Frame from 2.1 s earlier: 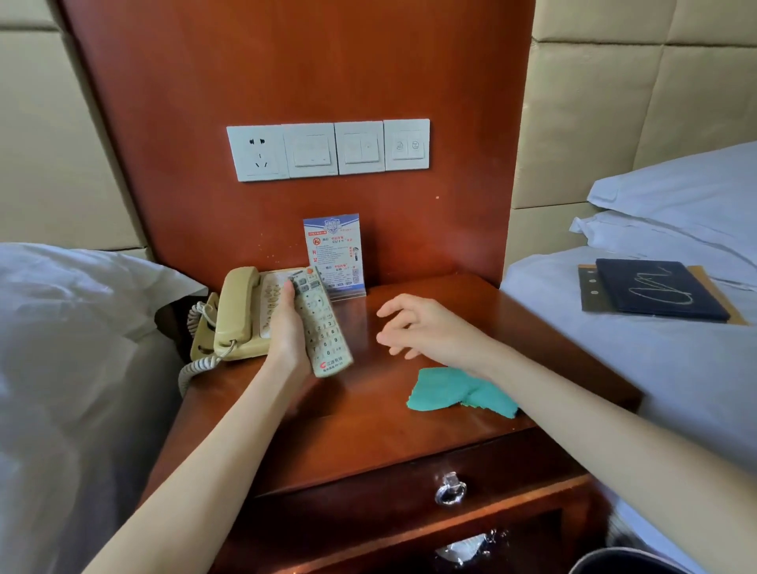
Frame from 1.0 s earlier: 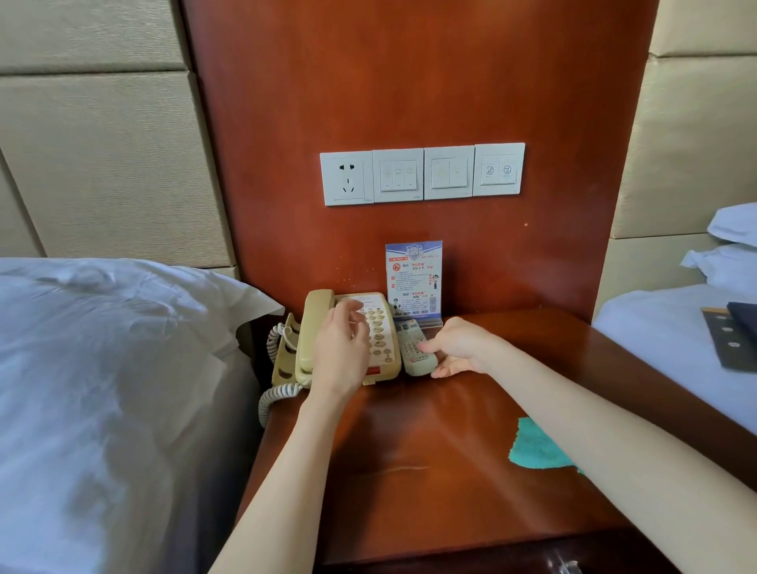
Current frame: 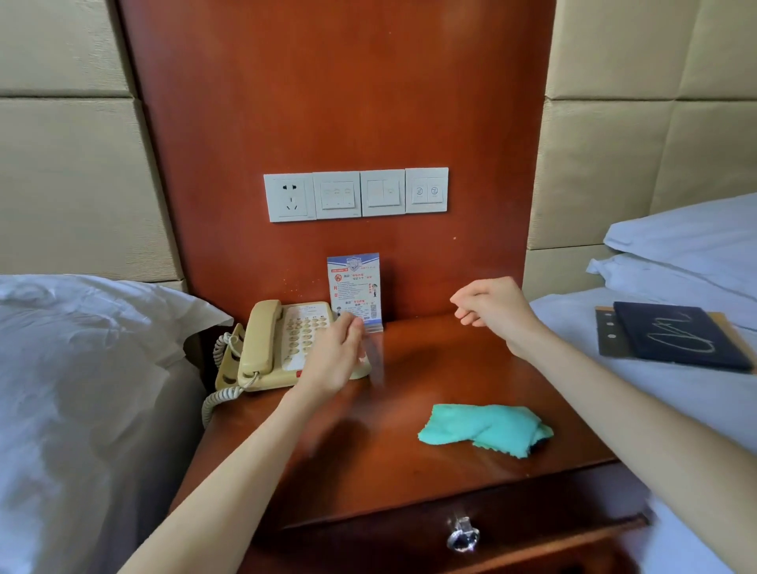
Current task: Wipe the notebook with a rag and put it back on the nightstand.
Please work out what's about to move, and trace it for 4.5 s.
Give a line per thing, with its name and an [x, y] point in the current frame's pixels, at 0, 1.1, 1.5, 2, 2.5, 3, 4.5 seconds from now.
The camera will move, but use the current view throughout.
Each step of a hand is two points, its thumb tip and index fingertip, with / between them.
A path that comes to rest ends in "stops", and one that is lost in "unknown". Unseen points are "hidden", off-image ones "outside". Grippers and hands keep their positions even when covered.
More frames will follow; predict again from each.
dark blue notebook: [679, 335] [693, 332] [691, 333] [629, 292] [461, 299] [403, 313] [395, 338]
green rag: [485, 427] [485, 427] [485, 427] [485, 427] [485, 427] [485, 427] [453, 323]
left hand: [356, 320]/[362, 341] [632, 331]/[631, 328] [635, 339]/[632, 335] [574, 312]/[581, 301] [422, 332]/[424, 308] [388, 368]/[380, 320] [364, 363]/[370, 319]
right hand: [459, 296]/[451, 299] [733, 358]/[723, 332] [750, 361]/[751, 360] [682, 346]/[673, 321] [502, 349]/[497, 319] [446, 359]/[434, 331] [452, 318]/[442, 298]

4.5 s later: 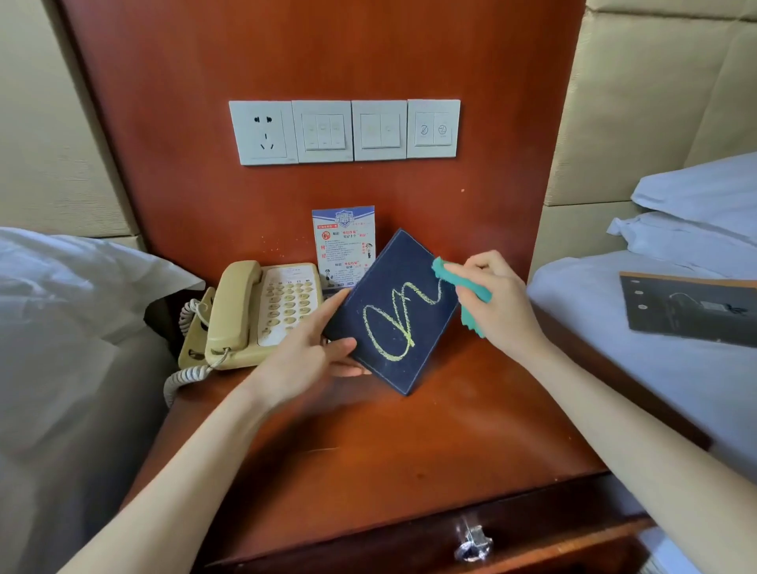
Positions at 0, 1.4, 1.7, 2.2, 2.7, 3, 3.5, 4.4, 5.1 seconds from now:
dark blue notebook: [393, 311] [382, 342] [376, 318] [334, 289] [426, 373] [440, 395] [444, 398] [440, 404] [437, 402]
green rag: [462, 292] [411, 332] [463, 333] [377, 404] [518, 333] [468, 354] [457, 357] [454, 399] [435, 417]
left hand: [354, 339]/[362, 287] [321, 317]/[330, 306] [310, 307]/[322, 298] [268, 300]/[276, 289] [356, 345]/[369, 342] [375, 355]/[367, 358] [376, 460]/[381, 350] stops
right hand: [460, 286]/[449, 262] [418, 335]/[396, 323] [453, 322]/[440, 307] [374, 405]/[342, 404] [508, 302]/[494, 300] [472, 349]/[454, 341] [456, 344]/[434, 332] [446, 398]/[419, 392] [418, 414]/[388, 408]

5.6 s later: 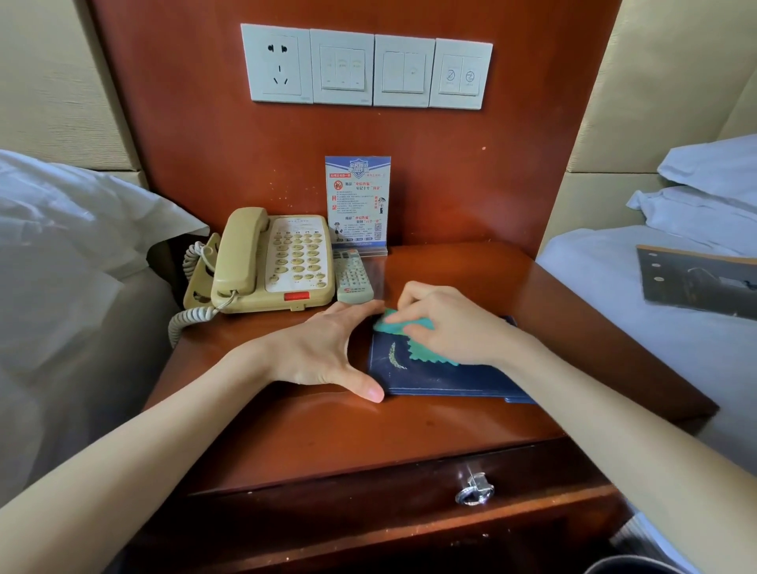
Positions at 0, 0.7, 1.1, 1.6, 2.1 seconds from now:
dark blue notebook: [450, 359] [457, 353] [460, 347] [452, 351] [453, 351]
green rag: [416, 337] [457, 326] [404, 373] [502, 361] [421, 326]
right hand: [402, 320]/[379, 313] [446, 307]/[421, 302] [388, 363]/[355, 362] [500, 350]/[460, 349] [414, 312]/[393, 300]

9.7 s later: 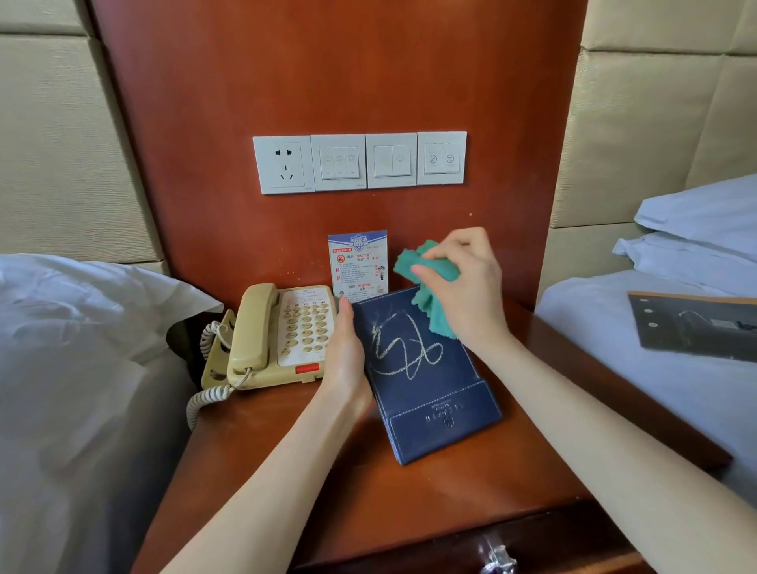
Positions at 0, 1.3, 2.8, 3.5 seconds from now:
dark blue notebook: [422, 373] [420, 405] [438, 409] [440, 404]
green rag: [431, 288] [464, 405] [386, 375] [485, 402]
left hand: [349, 297]/[379, 299] [368, 326]/[390, 340] [373, 338]/[400, 350] [376, 332]/[394, 334]
right hand: [417, 270]/[424, 263] [472, 416]/[440, 415] [390, 376]/[365, 372] [486, 409]/[461, 418]

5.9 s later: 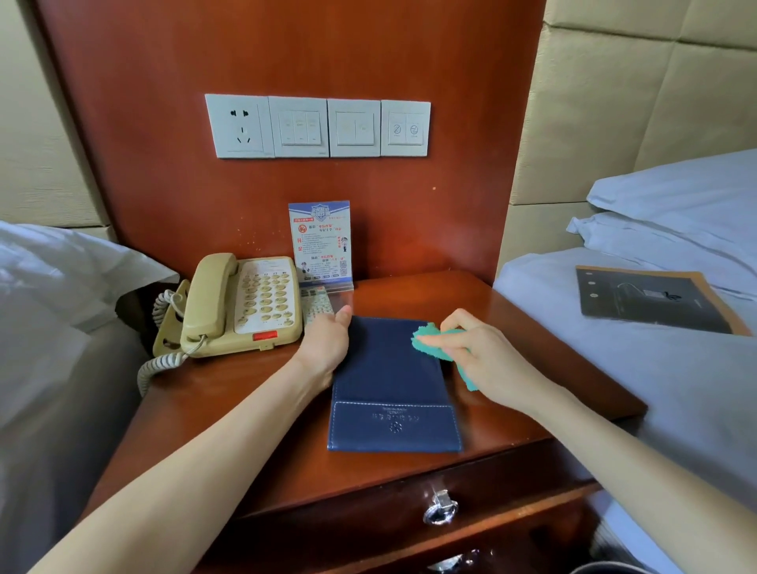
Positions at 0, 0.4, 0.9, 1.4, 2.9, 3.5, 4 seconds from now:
dark blue notebook: [392, 381] [398, 374] [393, 372] [377, 360] [372, 326] [391, 259] [320, 250]
green rag: [441, 348] [440, 353] [439, 360] [377, 378] [466, 363] [409, 338] [416, 310]
left hand: [349, 304]/[356, 324] [338, 297]/[353, 325] [325, 297]/[337, 318] [310, 296]/[326, 316] [278, 276]/[315, 291] [377, 295]/[375, 296] [274, 272]/[281, 265]
right hand: [440, 341]/[417, 341] [438, 319]/[414, 328] [437, 359]/[412, 354] [395, 395]/[356, 386] [431, 320]/[419, 309] [409, 272]/[399, 265] [414, 280]/[403, 274]

